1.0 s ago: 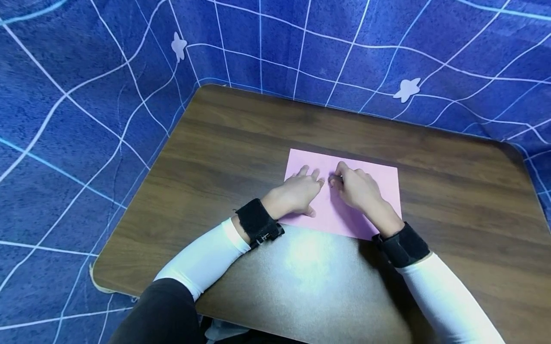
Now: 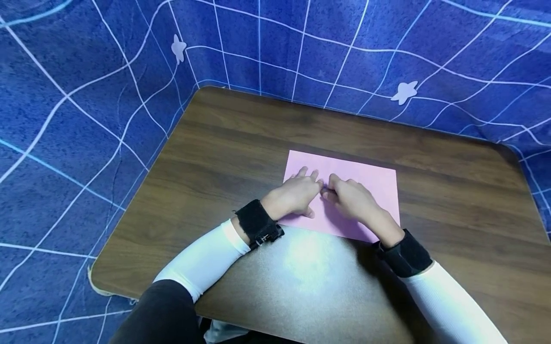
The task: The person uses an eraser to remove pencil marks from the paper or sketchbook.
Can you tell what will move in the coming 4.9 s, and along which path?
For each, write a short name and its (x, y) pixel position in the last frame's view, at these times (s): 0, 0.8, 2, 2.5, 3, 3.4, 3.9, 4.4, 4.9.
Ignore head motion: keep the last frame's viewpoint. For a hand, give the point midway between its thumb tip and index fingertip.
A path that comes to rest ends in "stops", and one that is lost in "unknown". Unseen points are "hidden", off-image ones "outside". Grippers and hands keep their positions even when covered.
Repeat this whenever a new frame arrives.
small dark eraser: (328, 191) (336, 178) (341, 181) (327, 198) (347, 175) (346, 174) (337, 174) (338, 173) (365, 182)
right hand: (324, 194) (332, 180) (333, 185) (321, 200) (341, 175) (339, 176) (329, 176) (330, 177) (356, 186)

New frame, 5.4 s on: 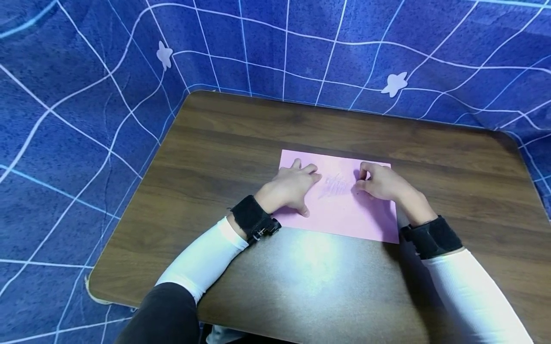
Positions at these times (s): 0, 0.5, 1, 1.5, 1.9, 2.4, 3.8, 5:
small dark eraser: (362, 180) (337, 168) (339, 170) stops
right hand: (353, 183) (329, 170) (331, 172) stops

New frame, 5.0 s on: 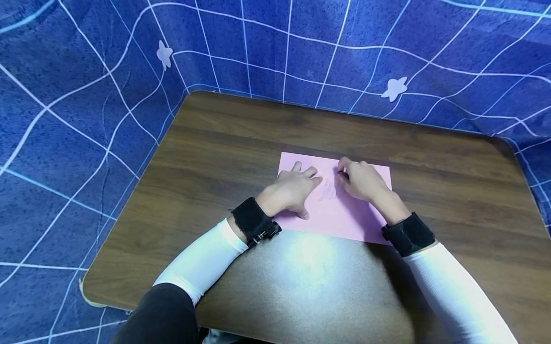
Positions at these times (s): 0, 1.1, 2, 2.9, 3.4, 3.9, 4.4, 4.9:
small dark eraser: (343, 172) (345, 169) (344, 170) (338, 174) (330, 172) (357, 177) (349, 175) (340, 175)
right hand: (333, 174) (337, 168) (334, 171) (329, 175) (321, 172) (348, 179) (341, 176) (331, 177)

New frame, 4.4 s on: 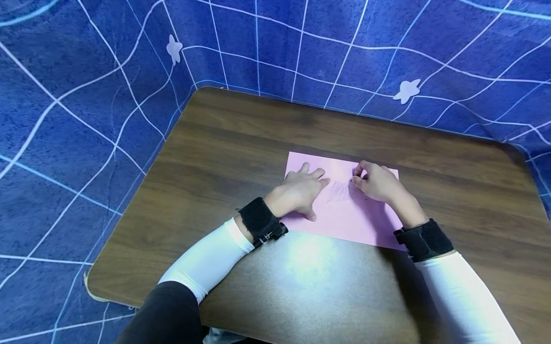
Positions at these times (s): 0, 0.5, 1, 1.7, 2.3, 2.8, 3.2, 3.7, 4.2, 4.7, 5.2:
small dark eraser: (358, 177) (349, 177) (365, 177) (362, 177) (371, 182) (366, 179) (356, 179) (374, 181) (369, 178) (337, 175) (341, 176)
right hand: (349, 178) (339, 179) (353, 181) (352, 182) (360, 185) (356, 183) (348, 182) (363, 184) (358, 181) (328, 178) (332, 179)

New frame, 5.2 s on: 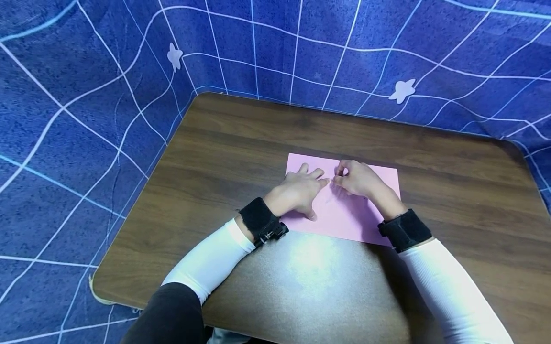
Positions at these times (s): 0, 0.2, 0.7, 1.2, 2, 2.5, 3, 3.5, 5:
small dark eraser: (339, 176) (352, 177) (370, 182) (350, 178) (337, 178) (367, 182) (366, 178) (340, 177) (336, 178)
right hand: (330, 179) (341, 182) (360, 186) (340, 181) (328, 182) (357, 186) (354, 181) (331, 181) (326, 181)

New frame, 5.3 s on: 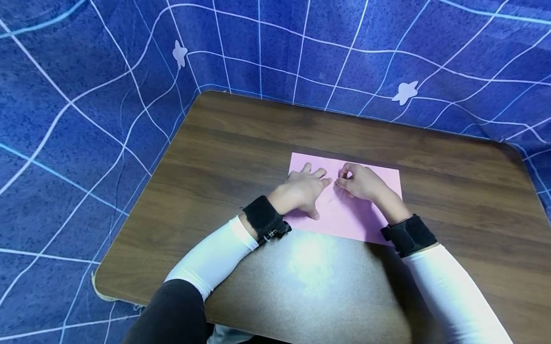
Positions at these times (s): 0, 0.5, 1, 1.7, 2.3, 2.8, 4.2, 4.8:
small dark eraser: (343, 178) (371, 183) (377, 184) (339, 178) (373, 185) (377, 184) (368, 186) (373, 189)
right hand: (334, 182) (361, 187) (367, 188) (330, 182) (362, 189) (366, 186) (357, 189) (361, 192)

